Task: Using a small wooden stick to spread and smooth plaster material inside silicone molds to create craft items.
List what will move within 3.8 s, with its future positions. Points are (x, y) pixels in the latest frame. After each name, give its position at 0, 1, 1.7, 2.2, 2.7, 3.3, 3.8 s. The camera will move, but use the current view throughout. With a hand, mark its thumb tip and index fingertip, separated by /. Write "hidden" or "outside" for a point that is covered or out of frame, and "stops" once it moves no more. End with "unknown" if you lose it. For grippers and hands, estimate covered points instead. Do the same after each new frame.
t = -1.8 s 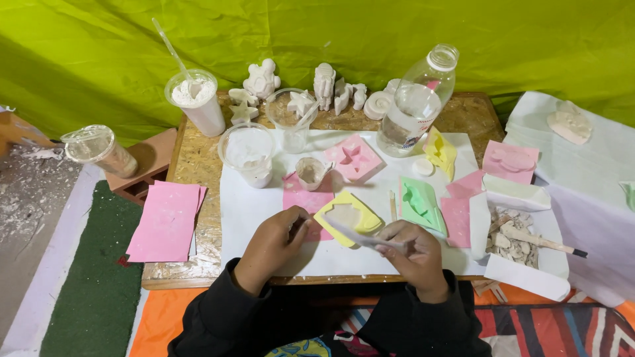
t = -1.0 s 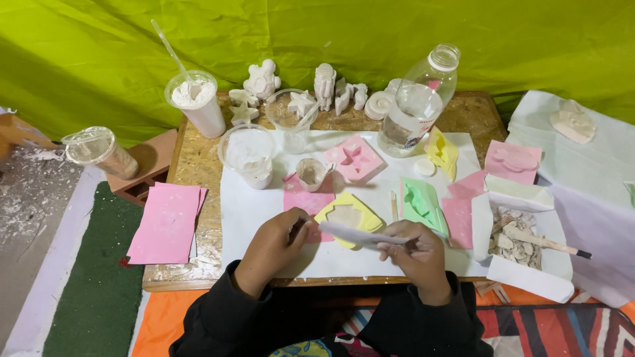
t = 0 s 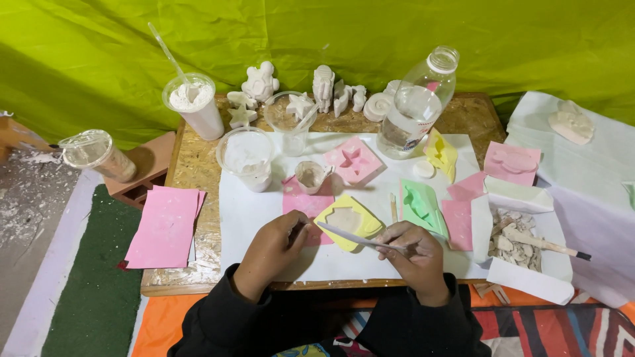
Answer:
folded white paper card: (361, 239) (361, 240) (370, 258) (374, 241) (377, 234) (374, 247) (375, 246)
right hand: (384, 249)/(396, 248) (381, 249)/(399, 250) (386, 267)/(402, 260) (393, 254)/(405, 251) (394, 246)/(407, 247) (392, 257)/(403, 255) (394, 258)/(403, 255)

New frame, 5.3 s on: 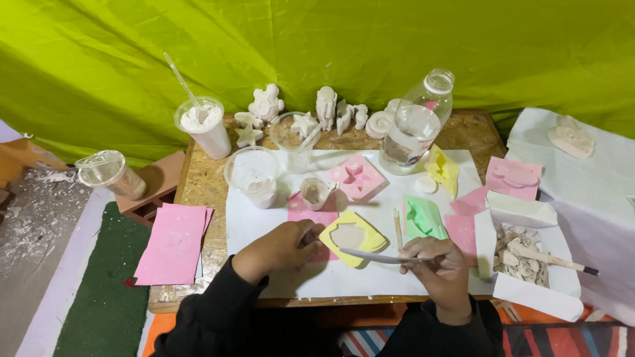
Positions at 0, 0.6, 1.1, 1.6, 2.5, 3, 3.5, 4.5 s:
folded white paper card: (385, 258) (385, 214) (387, 236) (374, 289) (371, 282) (375, 307) (380, 227) (375, 279)
left hand: (321, 245)/(321, 236) (332, 234)/(318, 245) (325, 234)/(311, 240) stops
right hand: (410, 264)/(421, 256) (411, 223)/(416, 215) (405, 246)/(412, 239) (416, 275)/(407, 273) (394, 271)/(402, 268) (396, 282)/(402, 282) (412, 229)/(420, 224) (402, 262)/(409, 262)

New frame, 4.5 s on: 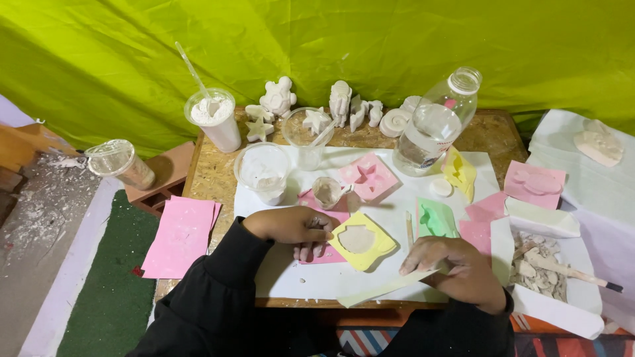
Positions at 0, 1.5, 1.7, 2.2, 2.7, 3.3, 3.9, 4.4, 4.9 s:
folded white paper card: (387, 288) (388, 246) (380, 279) (379, 236) (380, 308) (388, 242) (384, 248) (386, 240) (380, 310)
right hand: (415, 272)/(423, 273) (424, 245)/(427, 237) (412, 278)/(420, 276) (406, 247)/(416, 242) (411, 293)/(410, 292) (413, 256)/(422, 254) (410, 249)/(412, 243) (409, 253)/(413, 251) (406, 289)/(409, 286)

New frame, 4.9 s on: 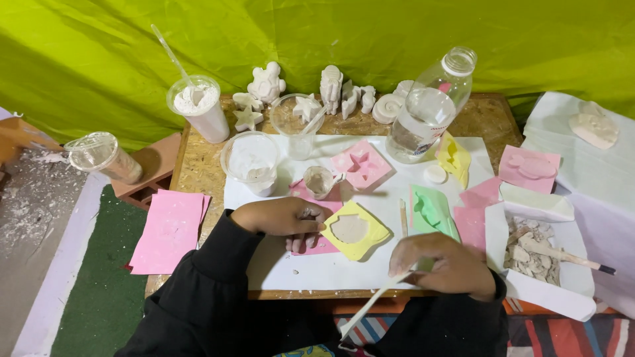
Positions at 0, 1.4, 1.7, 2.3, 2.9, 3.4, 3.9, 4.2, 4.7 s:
folded white paper card: (374, 299) (373, 274) (366, 271) (372, 251) (379, 224) (368, 282) (371, 234) (372, 223) (364, 285)
right hand: (400, 278)/(403, 275) (399, 263)/(409, 261) (395, 264)/(402, 262) (395, 257)/(399, 254) (406, 239)/(413, 236) (396, 267)/(399, 266) (396, 245)/(400, 245) (398, 239)/(406, 235) (391, 274)/(399, 272)

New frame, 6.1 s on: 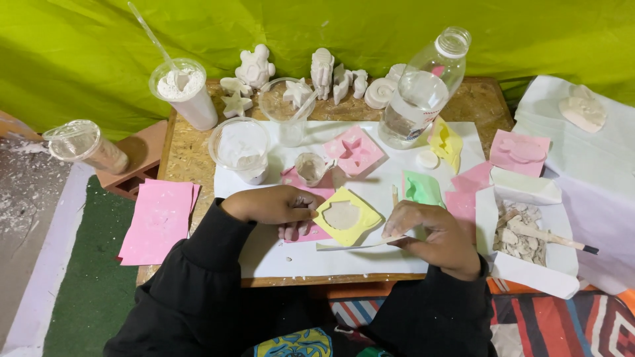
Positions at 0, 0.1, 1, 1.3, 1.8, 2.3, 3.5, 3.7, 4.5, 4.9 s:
folded white paper card: (361, 245) (364, 252) (363, 235) (360, 227) (362, 227) (364, 234) (361, 257) (369, 200) (358, 270) (362, 228)
right hand: (390, 243)/(396, 239) (394, 247)/(400, 244) (390, 237)/(399, 233) (389, 230)/(392, 226) (394, 232)/(397, 227) (394, 234)/(393, 228) (395, 253)/(390, 253) (396, 213)/(402, 209) (408, 252)/(392, 253) (396, 230)/(400, 226)

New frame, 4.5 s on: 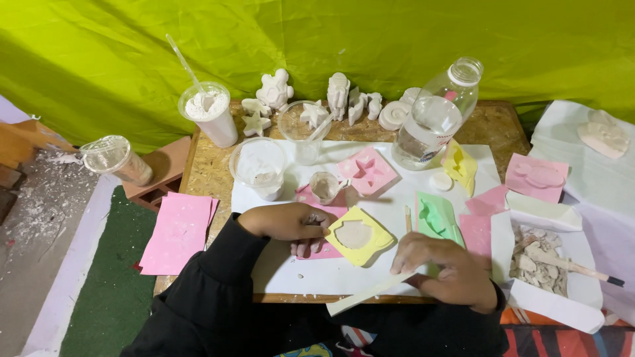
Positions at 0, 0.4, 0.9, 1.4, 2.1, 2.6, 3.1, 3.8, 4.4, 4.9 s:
folded white paper card: (371, 292) (375, 249) (372, 277) (379, 228) (388, 222) (374, 296) (384, 225) (388, 224) (365, 252) (381, 224)
right hand: (422, 276)/(406, 276) (410, 253)/(414, 249) (406, 276)/(411, 274) (411, 242)/(422, 240) (418, 246)/(434, 247) (409, 278)/(408, 278) (410, 242)/(417, 237) (412, 239)/(419, 235) (396, 249)/(401, 246) (410, 237)/(417, 237)

